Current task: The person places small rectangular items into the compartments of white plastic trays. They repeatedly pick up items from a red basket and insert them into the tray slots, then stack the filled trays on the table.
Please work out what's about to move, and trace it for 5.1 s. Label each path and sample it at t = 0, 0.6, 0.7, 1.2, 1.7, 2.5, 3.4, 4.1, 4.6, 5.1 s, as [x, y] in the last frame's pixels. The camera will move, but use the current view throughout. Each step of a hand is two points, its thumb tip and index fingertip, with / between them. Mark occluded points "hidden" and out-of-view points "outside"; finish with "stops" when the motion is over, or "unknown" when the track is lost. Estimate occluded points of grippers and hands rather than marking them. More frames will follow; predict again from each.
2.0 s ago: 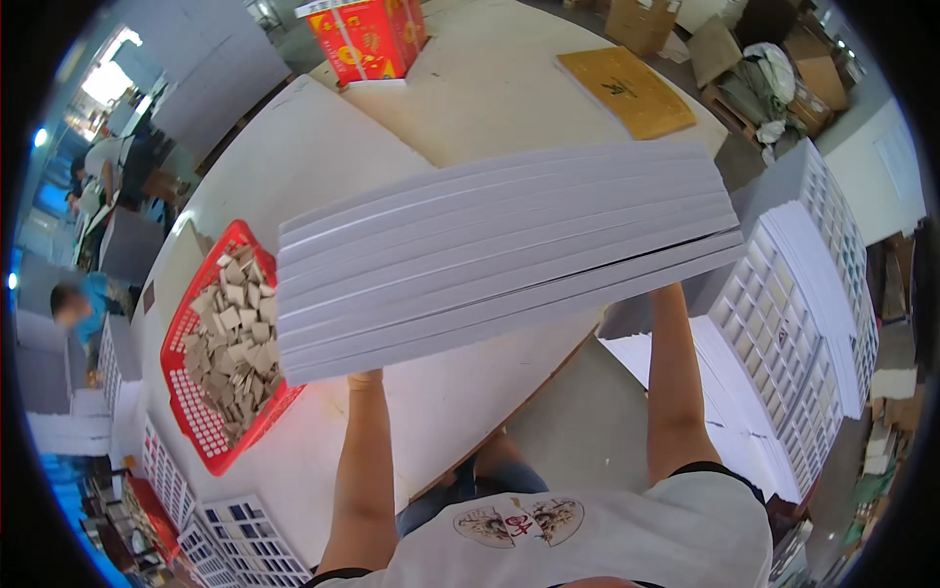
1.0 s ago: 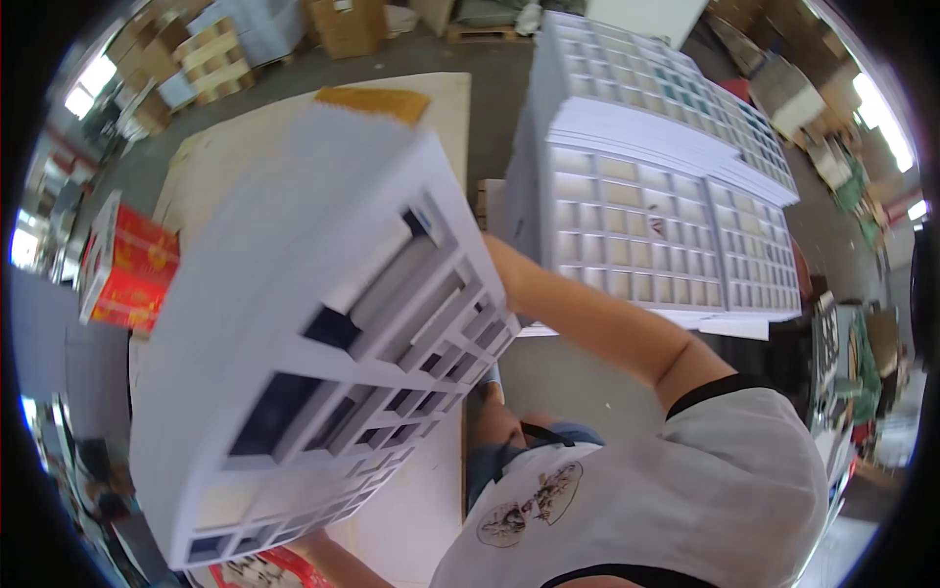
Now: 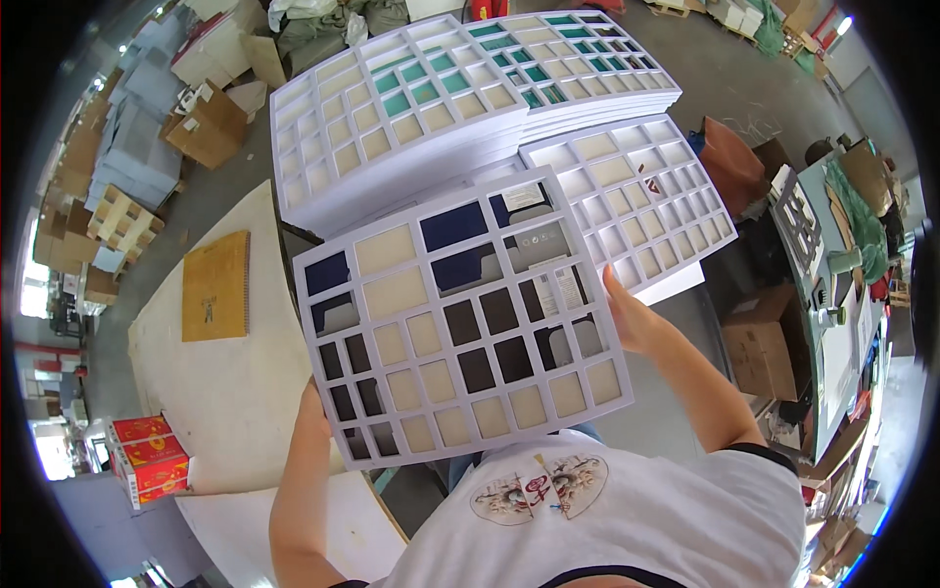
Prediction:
stack of white trays: [463, 320] [507, 249] [553, 174] [618, 20] [585, 39] [567, 54] [583, 42] stops
left hand: [318, 360]/[347, 361] [234, 328]/[274, 310] [232, 174]/[285, 173] outside/[525, 6] [490, 20]/[491, 37] [509, 54]/[497, 54] [535, 116]/[502, 75] [540, 119]/[505, 101] [532, 124]/[504, 108] [556, 125]/[514, 112]
right hand: [602, 270]/[560, 283] [707, 198]/[647, 189] [745, 121]/[690, 107] [716, 18]/[690, 17] [673, 21]/[649, 24] [671, 25]/[651, 32] [668, 20]/[648, 28] stops

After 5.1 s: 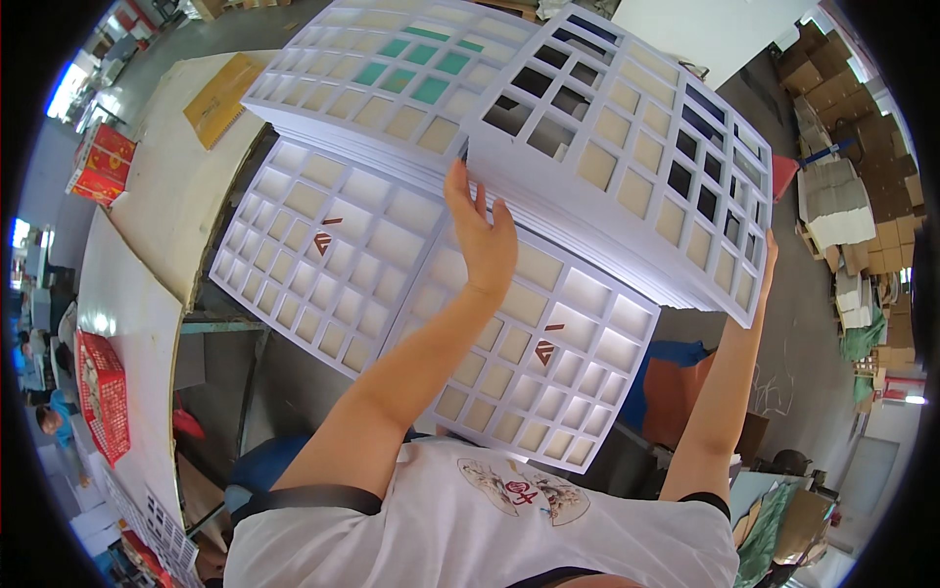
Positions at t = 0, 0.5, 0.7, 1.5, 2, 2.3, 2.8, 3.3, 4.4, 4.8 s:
stack of white trays: [629, 154] [624, 154] [642, 159] [659, 165] [651, 163] [645, 161] [639, 156] [643, 158] [639, 157] [646, 153]
left hand: [498, 208]/[455, 159] [521, 210]/[489, 171] [516, 186]/[504, 171] [467, 114]/[454, 89] [483, 151]/[457, 91] [470, 150]/[465, 119] [465, 158]/[461, 128] [466, 148]/[465, 117] [469, 155]/[468, 133] [458, 123]/[456, 123]
right hand: [767, 227]/[743, 212] [767, 228]/[742, 210] [771, 228]/[732, 209] [728, 308]/[743, 271] [711, 301]/[728, 273] [708, 293]/[713, 276] [690, 295]/[707, 278] [700, 295]/[722, 276] [706, 298]/[713, 289] [725, 297]/[726, 281]

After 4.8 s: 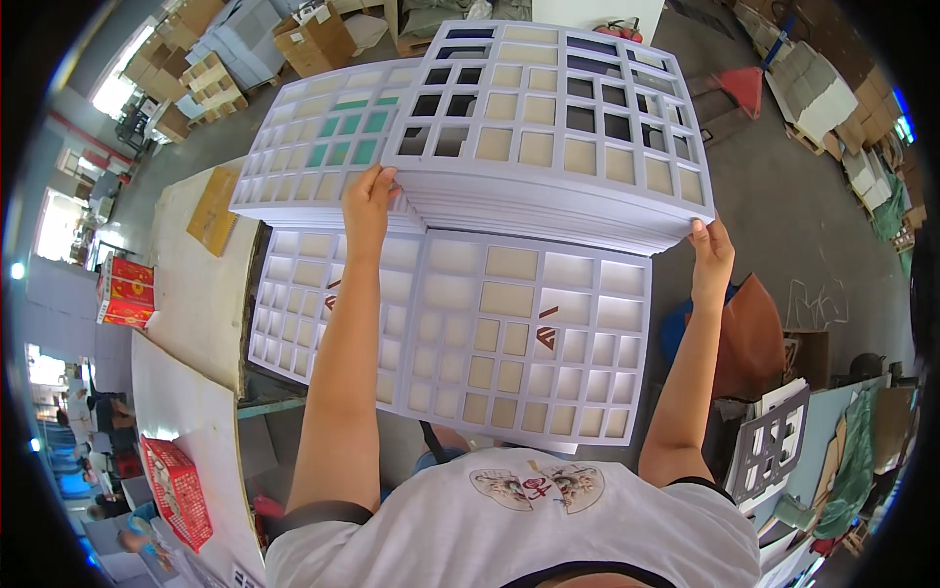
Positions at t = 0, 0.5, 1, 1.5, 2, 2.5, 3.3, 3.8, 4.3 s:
stack of white trays: [555, 121] [557, 119] [559, 119] [533, 144] [533, 144] [533, 144] hidden hidden hidden
left hand: [390, 168]/[393, 169] [396, 173]/[389, 168] [402, 180]/[390, 170] [387, 405]/[387, 390] [351, 523]/[349, 519] [361, 547]/[364, 547] outside outside outside
right hand: [699, 219]/[698, 203] [697, 217]/[705, 195] [696, 219]/[709, 199] [742, 315]/[746, 314] [280, 271]/[292, 268] [215, 347]/[213, 343] [173, 501]/[167, 501] [189, 493]/[181, 495] [191, 486]/[179, 490]

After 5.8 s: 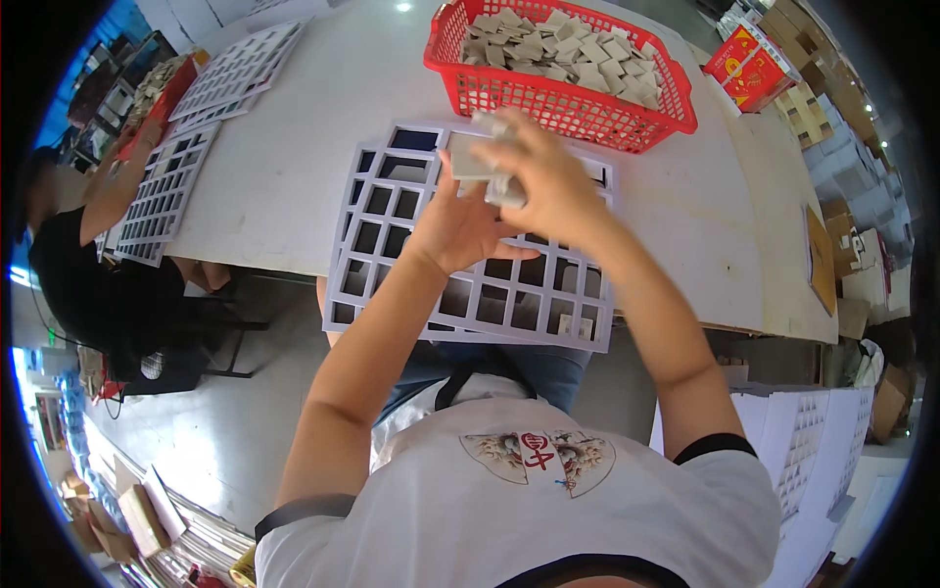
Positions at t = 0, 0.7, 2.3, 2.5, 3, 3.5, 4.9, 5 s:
handful of beige tiles: [488, 162] [458, 194] [336, 329] [359, 334] [407, 359] [416, 357] [410, 350] [410, 349]
left hand: [442, 154]/[511, 166] [436, 164]/[476, 174] [302, 322]/[337, 294] [328, 327]/[362, 297] [387, 346]/[422, 328] [398, 342]/[431, 326] [385, 327]/[417, 327] [385, 326]/[419, 325]
right hand: [514, 192]/[487, 143] [456, 193]/[462, 171] [437, 317]/[432, 292] [435, 327]/[432, 296] [475, 283]/[478, 275] [459, 335]/[455, 315] [511, 310]/[507, 295] [515, 314]/[508, 298]

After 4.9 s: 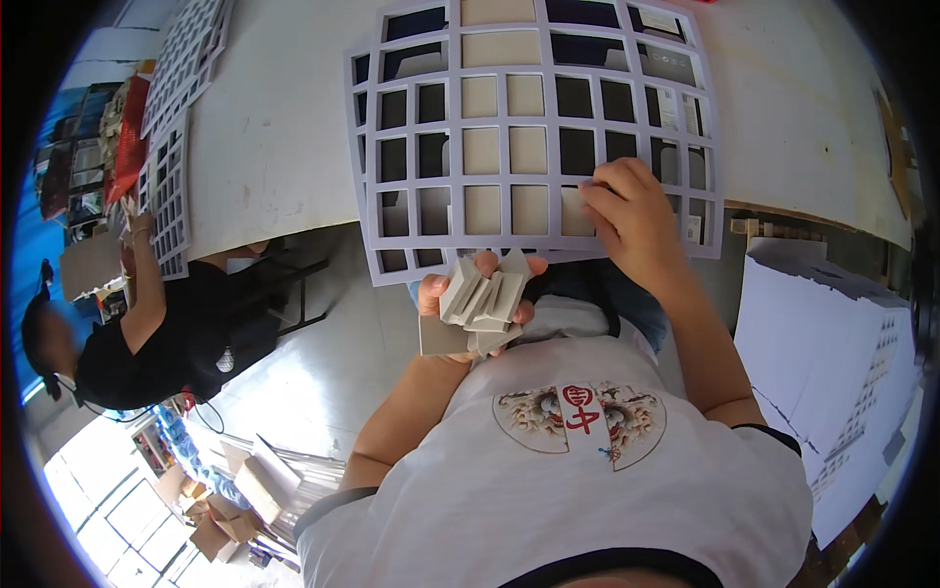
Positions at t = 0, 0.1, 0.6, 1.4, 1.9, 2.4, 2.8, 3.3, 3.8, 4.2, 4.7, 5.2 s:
handful of beige tiles: [477, 301] [478, 300] [504, 304] [546, 290] [596, 305] [592, 301] [593, 302] [600, 312] [605, 301] [605, 299] [395, 286] [359, 288]
small beige tile: hidden hidden hidden hidden [618, 272] [664, 216] [664, 217] [669, 211] stops
small beige tile: hidden hidden hidden hidden hidden [611, 278] [615, 281] [724, 216] [698, 226] [700, 219] [703, 211] [703, 211]
left hand: [437, 278]/[480, 268] [437, 276]/[482, 265] [468, 267]/[527, 257] [529, 254]/[579, 251] [596, 286]/[608, 264] [603, 286]/[614, 269] [606, 282]/[615, 272] [617, 301]/[620, 294] [615, 296]/[624, 283] [616, 297]/[628, 284] [381, 278]/[389, 217] [344, 278]/[348, 224]
right hand: [598, 212]/[591, 195] [603, 217]/[592, 198] [579, 286]/[566, 290] [638, 242]/[634, 222] [649, 267]/[649, 256] [679, 204]/[670, 191] [668, 252]/[662, 228] [738, 210]/[732, 188] [709, 222]/[702, 212] [690, 242]/[678, 208] [705, 210]/[716, 192] [708, 199]/[719, 182]

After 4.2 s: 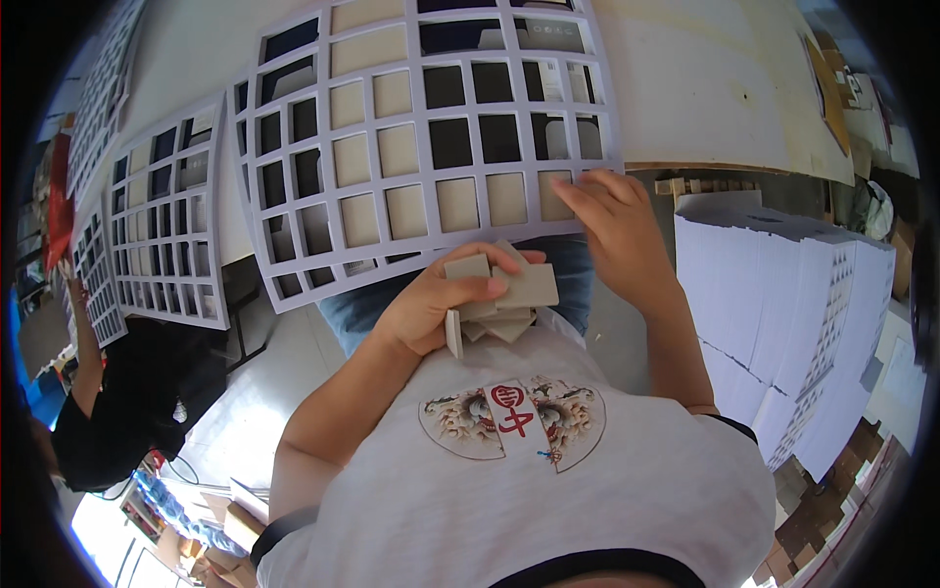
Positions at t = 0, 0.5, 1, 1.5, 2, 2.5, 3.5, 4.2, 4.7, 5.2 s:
handful of beige tiles: [495, 294] [284, 316] [257, 323] [382, 322] [417, 303] [416, 299] [211, 350] [213, 369] [294, 326] [295, 264]
small beige tile: [458, 204] [458, 204] [458, 204] [455, 196] [451, 196] [451, 207] [120, 354] [121, 351] [131, 315] [144, 279]
left hand: [505, 290]/[519, 273] [266, 311]/[271, 248] [239, 316]/[239, 260] [381, 321]/[393, 267] [419, 299]/[433, 239] [416, 300]/[431, 237] [200, 352]/[186, 305] [202, 371]/[187, 333] [286, 332]/[284, 303] [282, 267]/[288, 242]
right hand: [591, 215]/[569, 182] [608, 179]/[620, 158] [606, 167]/[617, 146] [493, 195]/[474, 176] [494, 197]/[474, 179] [498, 217]/[482, 208] [154, 287]/[125, 304] [127, 306]/[102, 319] [137, 269]/[104, 267] [161, 229]/[125, 218]

